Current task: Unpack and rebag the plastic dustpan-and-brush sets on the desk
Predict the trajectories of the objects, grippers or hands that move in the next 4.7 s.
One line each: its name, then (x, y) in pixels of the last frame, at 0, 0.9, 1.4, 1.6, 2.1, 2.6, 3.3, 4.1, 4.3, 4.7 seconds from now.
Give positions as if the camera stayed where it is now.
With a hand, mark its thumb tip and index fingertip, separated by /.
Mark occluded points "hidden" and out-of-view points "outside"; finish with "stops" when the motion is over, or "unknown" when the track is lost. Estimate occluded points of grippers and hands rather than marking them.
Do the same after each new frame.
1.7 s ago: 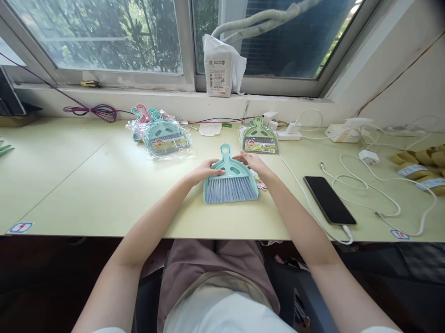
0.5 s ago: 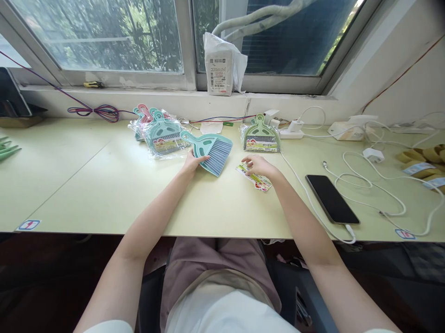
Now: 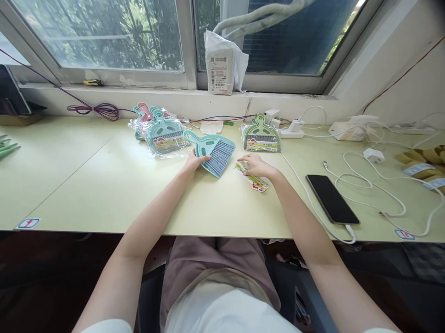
teal dustpan and brush set: (213, 153) (215, 154) (215, 154) (216, 154) (219, 157) (223, 158) (222, 154) (223, 150) stops
colorful paper label card: (252, 178) (253, 179) (248, 188) (247, 189) (233, 166) (230, 169) (230, 164) (231, 156) stops
left hand: (212, 157)/(206, 148) (213, 158)/(207, 150) (213, 158)/(208, 150) (213, 158)/(207, 150) (217, 159)/(213, 152) (223, 168)/(221, 153) (222, 165)/(217, 150) (223, 164)/(213, 145) stops
right hand: (244, 174)/(238, 164) (243, 173)/(239, 168) (242, 175)/(240, 170) (242, 175)/(242, 172) (242, 155)/(245, 153) (238, 158)/(244, 157) (244, 150)/(252, 145) (232, 156)/(234, 156) stops

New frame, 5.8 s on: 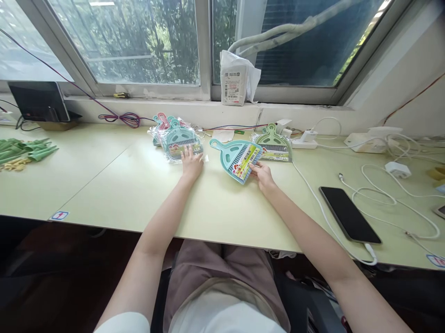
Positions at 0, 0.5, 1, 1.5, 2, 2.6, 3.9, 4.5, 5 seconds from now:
clear plastic bag: (184, 160) (182, 160) (183, 159) (184, 159) (188, 160) (191, 154) (204, 140) (229, 135) (234, 143)
left hand: (202, 159)/(203, 155) (202, 160)/(198, 153) (201, 161)/(197, 155) (205, 163)/(203, 163) (207, 163)/(207, 162) (200, 164)/(205, 162) (209, 159)/(219, 147) (222, 157)/(212, 140) (230, 159)/(233, 161)

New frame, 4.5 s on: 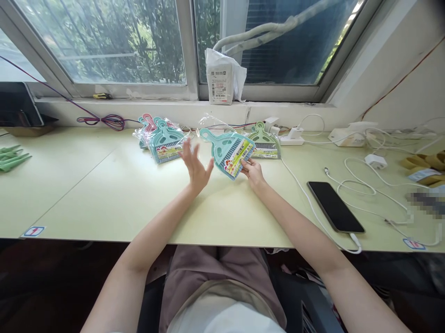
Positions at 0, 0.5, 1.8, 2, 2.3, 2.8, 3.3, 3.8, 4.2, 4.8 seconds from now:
clear plastic bag: (217, 135) (222, 144) (223, 150) (222, 150) (225, 150) (227, 150) (225, 149) (228, 152) (225, 154) (224, 154)
left hand: (211, 158)/(200, 141) (220, 160)/(223, 161) (229, 166)/(230, 164) (228, 169)/(226, 165) (232, 171)/(229, 167) (232, 172)/(229, 167) (229, 169)/(228, 164) (228, 166)/(231, 159) (231, 169)/(232, 164) (226, 165)/(226, 161)
right hand: (240, 159)/(241, 158) (237, 159)/(238, 158) (239, 160)/(242, 160) (238, 160)/(241, 160) (248, 155)/(243, 158) (249, 153)/(242, 158) (238, 160)/(239, 159) (240, 159)/(242, 158) (238, 160)/(241, 158) (236, 161)/(239, 158)

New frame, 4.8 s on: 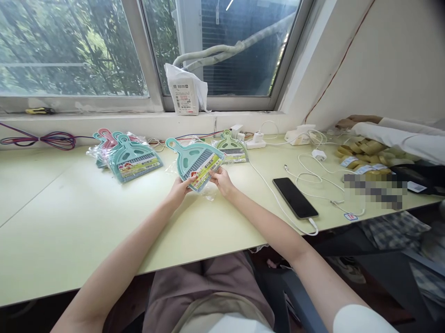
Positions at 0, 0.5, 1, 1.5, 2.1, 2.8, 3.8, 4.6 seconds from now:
teal dustpan and brush set: (197, 163) (196, 165) (195, 168) (197, 169) (190, 170) (193, 172) (200, 173) (199, 167)
colorful paper label card: (204, 171) (204, 173) (203, 175) (203, 176) (194, 177) (198, 180) (203, 182) (201, 176)
clear plastic bag: (195, 166) (194, 169) (194, 171) (195, 173) (192, 176) (193, 176) (200, 174) (199, 168)
left hand: (197, 176)/(197, 172) (199, 180)/(197, 175) (197, 180)/(195, 176) (197, 180)/(196, 178) (180, 177)/(181, 174) (189, 187)/(188, 181) (195, 181)/(191, 170) (189, 178)/(184, 168)
right hand: (207, 171)/(210, 167) (206, 172)/(209, 169) (207, 171)/(207, 170) (210, 170)/(208, 171) (212, 177)/(211, 158) (210, 173)/(211, 174) (213, 170)/(216, 159) (214, 164)/(217, 159)

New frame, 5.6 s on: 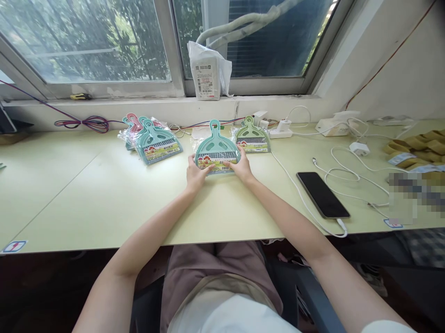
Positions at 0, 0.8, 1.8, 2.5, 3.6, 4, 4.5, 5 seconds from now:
left hand: (215, 166)/(198, 155) (210, 164)/(194, 154) (207, 162)/(194, 154) (212, 164)/(187, 149) (210, 164)/(192, 152) (208, 165)/(194, 153) (204, 165)/(195, 153) (202, 164)/(196, 153)

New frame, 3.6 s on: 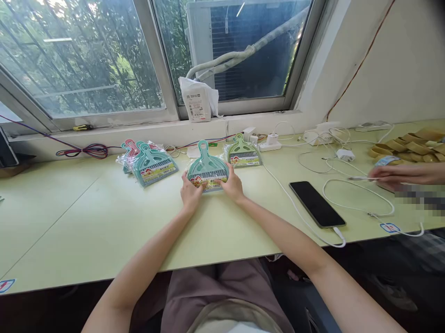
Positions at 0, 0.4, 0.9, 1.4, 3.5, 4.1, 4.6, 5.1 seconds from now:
left hand: (205, 181)/(187, 171) (204, 182)/(190, 172) (200, 183)/(191, 172) (198, 182)/(192, 172) (194, 182)/(192, 172) (189, 181)/(185, 171) stops
right hand: (217, 179)/(223, 162) (218, 179)/(225, 162) (221, 179)/(225, 163) (223, 178)/(224, 162) (225, 179)/(224, 163) (242, 169)/(236, 165) (240, 171)/(236, 163) (236, 168)/(233, 161)

